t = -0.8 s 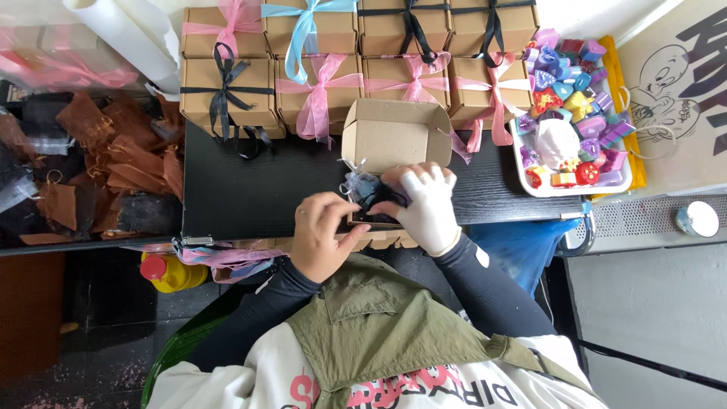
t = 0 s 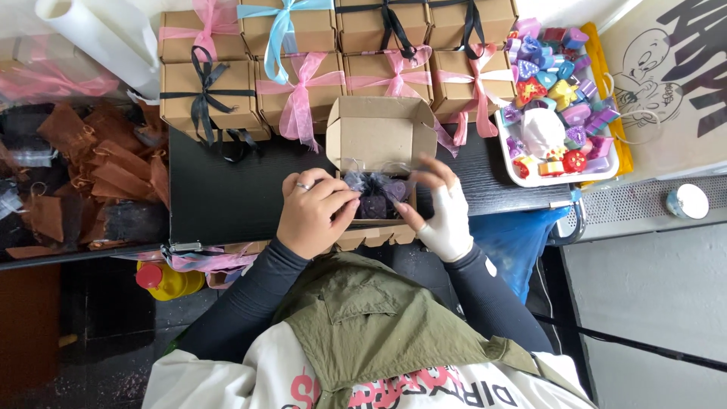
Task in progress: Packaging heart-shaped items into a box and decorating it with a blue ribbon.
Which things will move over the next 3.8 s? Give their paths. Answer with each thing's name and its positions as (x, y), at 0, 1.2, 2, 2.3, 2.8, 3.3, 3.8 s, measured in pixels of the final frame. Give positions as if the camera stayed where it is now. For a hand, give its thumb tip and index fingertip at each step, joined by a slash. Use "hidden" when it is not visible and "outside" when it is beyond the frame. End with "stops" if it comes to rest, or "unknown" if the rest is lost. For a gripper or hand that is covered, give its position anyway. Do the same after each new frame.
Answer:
brown cardboard box with hinged lid: (378, 176) (373, 188) (365, 214) (362, 214) (365, 221) (378, 222) (371, 226)
dark organza pouch with purple items: (379, 195) (378, 202) (366, 223) (366, 213) hidden hidden hidden
left hand: (354, 204)/(354, 198) (365, 234)/(334, 171) (355, 250)/(270, 199) (352, 229)/(313, 176) (345, 222)/(324, 178) (360, 245)/(343, 207) (350, 251)/(318, 182)
right hand: (398, 209)/(413, 184) (419, 193)/(431, 141) (377, 253)/(409, 177) (376, 254)/(403, 177) (376, 248)/(401, 182) (396, 238)/(416, 187) (389, 248)/(436, 168)

